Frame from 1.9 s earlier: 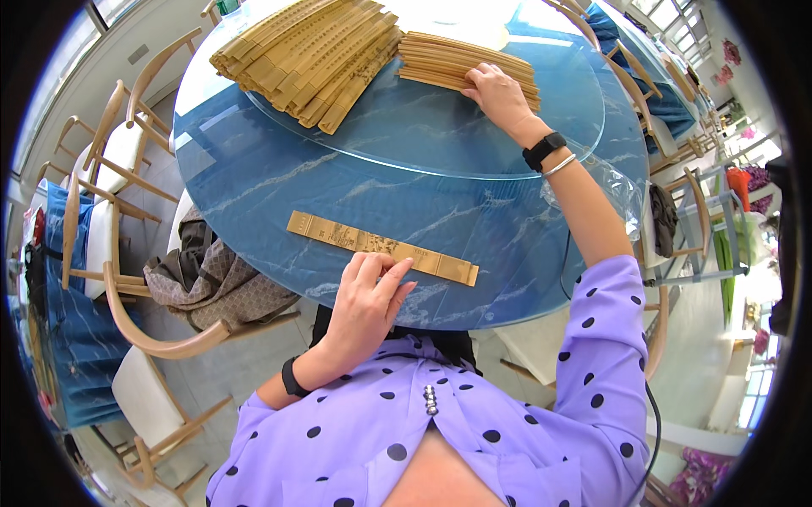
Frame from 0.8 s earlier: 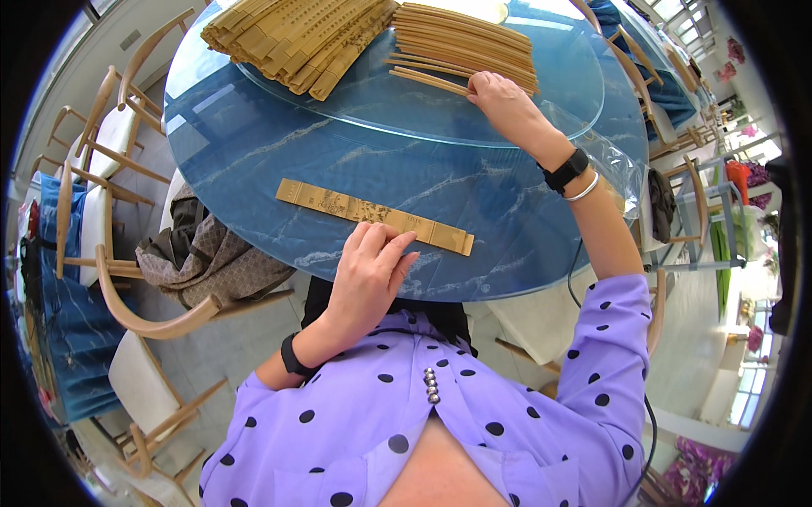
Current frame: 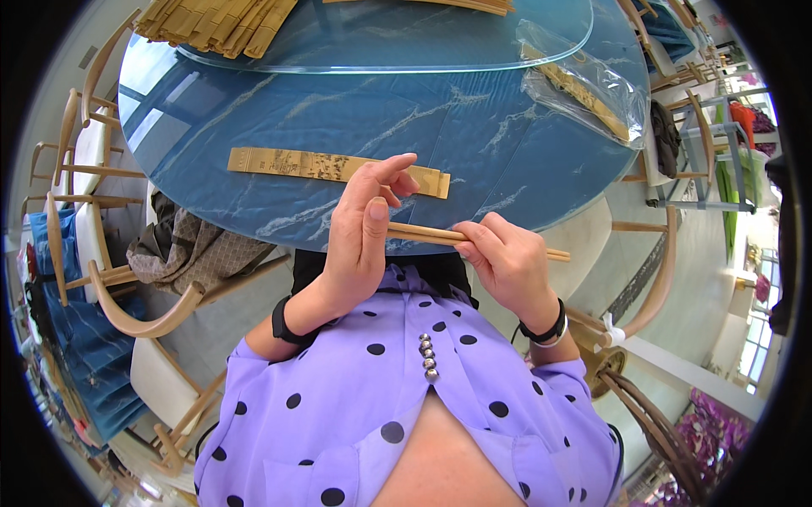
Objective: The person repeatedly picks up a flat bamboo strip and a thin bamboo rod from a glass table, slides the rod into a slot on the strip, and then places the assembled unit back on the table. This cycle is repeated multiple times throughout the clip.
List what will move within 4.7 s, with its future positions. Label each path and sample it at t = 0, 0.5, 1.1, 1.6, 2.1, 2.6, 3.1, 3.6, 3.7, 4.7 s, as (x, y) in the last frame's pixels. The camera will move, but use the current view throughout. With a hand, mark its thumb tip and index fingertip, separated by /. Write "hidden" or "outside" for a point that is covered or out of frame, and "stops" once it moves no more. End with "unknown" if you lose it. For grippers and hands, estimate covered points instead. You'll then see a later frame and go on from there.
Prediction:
pair of wooden chopsticks: (472, 241) (504, 202) (450, 179) (446, 191) (441, 195) (440, 193) (442, 192) (510, 218) (516, 225) (505, 227)
printed tan paper chopstick sleeve: (339, 167) (339, 167) (347, 175) (340, 183) (340, 185) (334, 202) (335, 199) (322, 192) (321, 193) (317, 185)
left hand: (379, 197)/(413, 158) (389, 190)/(390, 156) (409, 216)/(414, 167) (428, 249)/(432, 193) (428, 250)/(432, 200) (427, 241)/(432, 200) (427, 240)/(424, 209) (407, 229)/(405, 191) (407, 229)/(402, 188) (411, 227)/(402, 185)
right hand: (452, 247)/(462, 230) (497, 209)/(505, 201) (443, 205)/(442, 204) (436, 227)/(425, 223) (426, 231)/(417, 222) (429, 228)/(425, 222) (429, 228)/(430, 222) (504, 222)/(520, 209) (506, 229)/(521, 213) (485, 235)/(495, 208)

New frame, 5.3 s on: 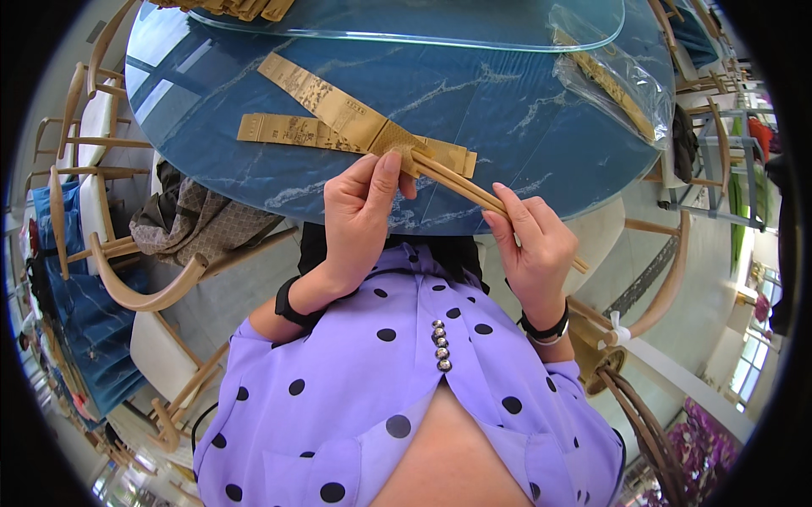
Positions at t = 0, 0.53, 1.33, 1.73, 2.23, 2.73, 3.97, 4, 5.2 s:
pair of wooden chopsticks: (500, 207) (487, 211) (463, 208) (469, 207) (460, 199) (460, 201) (472, 214) (471, 214) (479, 231)
printed tan paper chopstick sleeve: (344, 114) (341, 122) (308, 117) (324, 114) (326, 113) (326, 120) (339, 113) (341, 114) (347, 130)
left hand: (394, 158)/(417, 182) (412, 168)/(431, 186) (365, 144)/(398, 150) (388, 146)/(423, 153) (381, 145)/(419, 152) (379, 149)/(416, 156) (384, 148)/(403, 180) (385, 149)/(403, 181) (376, 154)/(397, 163)
right hand: (484, 214)/(500, 184) (471, 219)/(484, 188) (513, 251)/(523, 230) (508, 247)/(519, 226) (502, 245)/(512, 222) (500, 245)/(511, 221) (489, 244)/(500, 220) (489, 244)/(500, 220) (479, 248)/(493, 222)

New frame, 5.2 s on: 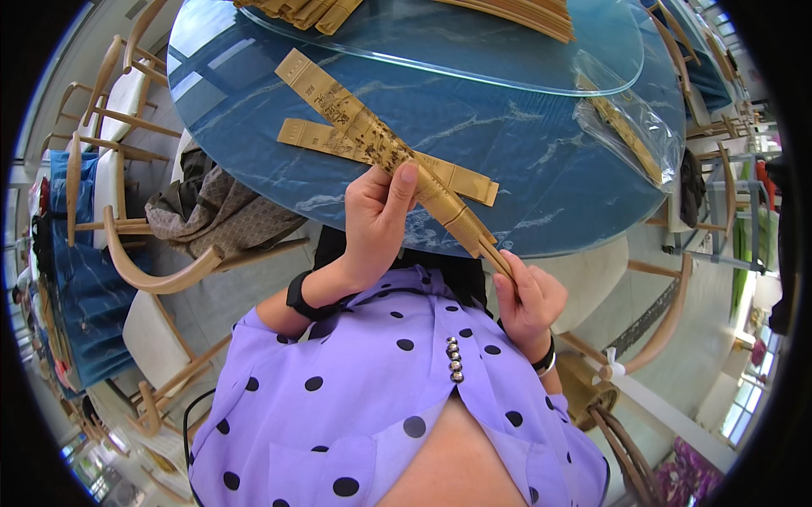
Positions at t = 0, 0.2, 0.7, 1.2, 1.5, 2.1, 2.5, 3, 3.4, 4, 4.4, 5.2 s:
pair of wooden chopsticks: (494, 255) (495, 256) (494, 258) (492, 258) (494, 260) (497, 262) (496, 263) (500, 263) (483, 262) (476, 265) hidden hidden
left hand: (411, 173)/(427, 184) (417, 175)/(434, 189) (392, 145)/(418, 164) (385, 142)/(404, 168) (397, 147)/(412, 176) (418, 167)/(427, 194) (404, 157)/(419, 188) (391, 156)/(425, 173) (381, 144)/(408, 171) (395, 149)/(416, 172) (399, 150)/(420, 174) (403, 150)/(412, 184)
right hand: (492, 271)/(506, 248) (492, 270)/(507, 249) (483, 267)/(501, 243) (480, 266)/(496, 248) (485, 272)/(504, 276) (476, 268)/(499, 271) (479, 275)/(501, 273) (480, 275)/(500, 276) (466, 278)/(492, 261) (467, 274)/(486, 261) (471, 285)/(471, 273) (472, 284)/(460, 271)

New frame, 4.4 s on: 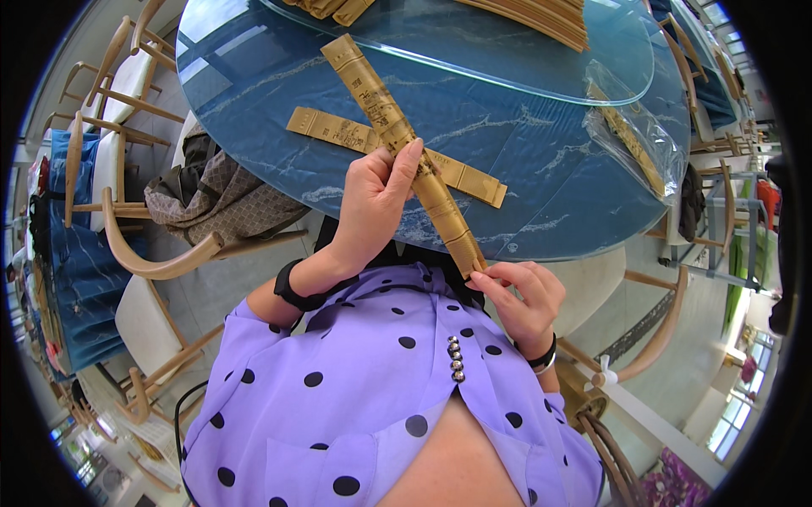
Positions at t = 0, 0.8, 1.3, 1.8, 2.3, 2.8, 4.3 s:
left hand: (414, 144)/(432, 171) (417, 145)/(423, 180) (432, 155)/(427, 186) (418, 132)/(441, 144) (423, 142)/(442, 163) (431, 145)/(445, 167) (340, 41)/(330, 1)
right hand: (475, 285)/(477, 273) (477, 284)/(467, 270) (469, 287)/(468, 275) (451, 276)/(459, 263) (452, 275)/(457, 266) (451, 274)/(450, 266) (514, 23)/(524, 18)

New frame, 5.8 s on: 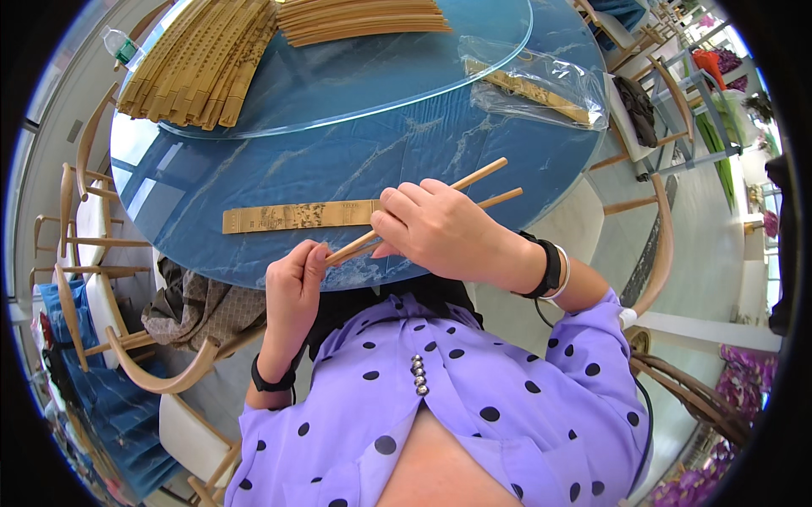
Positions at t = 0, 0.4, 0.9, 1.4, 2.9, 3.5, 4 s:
pair of wooden chopsticks: (419, 221) (448, 256) (481, 221) (436, 213) (434, 226) (433, 225) (500, 232)
printed tan paper chopstick sleeve: (324, 214) (324, 214) (324, 214) (326, 228) (323, 235) (324, 234) (313, 231)
left hand: (321, 244)/(326, 262) (359, 256)/(358, 260) (377, 228)/(371, 197) (388, 250)/(383, 214) (409, 274)/(404, 241) (410, 265)/(404, 239) (387, 256)/(380, 220)
right hand: (381, 249)/(391, 226) (417, 271)/(439, 258) (468, 226)/(479, 229) (418, 233)/(417, 234) (417, 261)/(420, 263) (417, 257)/(428, 254) (479, 240)/(504, 225)

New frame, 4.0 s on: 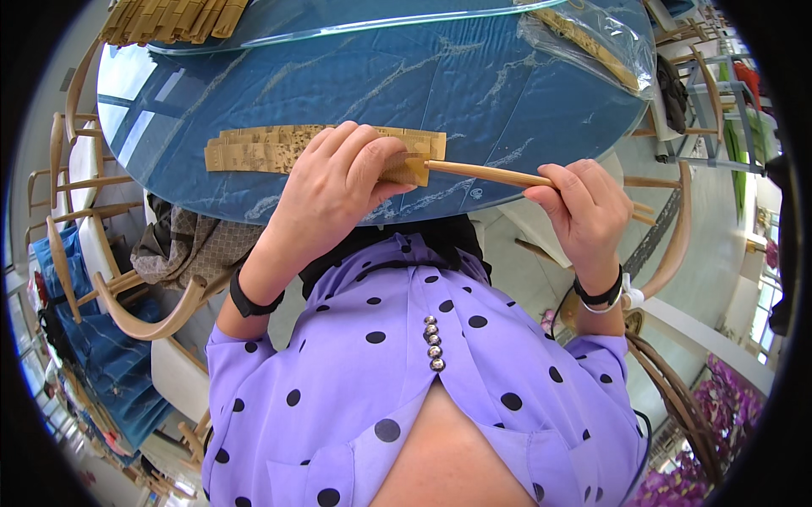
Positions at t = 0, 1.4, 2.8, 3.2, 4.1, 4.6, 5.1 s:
pair of wooden chopsticks: (543, 183) (471, 201) (461, 207) (437, 188) (435, 198) (443, 203) (451, 207)
printed tan paper chopstick sleeve: (315, 156) (287, 144) (306, 141) (264, 141) (271, 134) (278, 136) (289, 142)
left hand: (403, 191)/(400, 147) (353, 165)/(373, 179) (362, 163)/(397, 162) (294, 142)/(348, 144) (313, 144)/(370, 148) (318, 148)/(374, 152) (306, 147)/(361, 152)
right hand: (518, 187)/(548, 175) (441, 212)/(460, 174) (432, 210)/(443, 171) (458, 212)/(463, 175) (499, 243)/(504, 227) stops

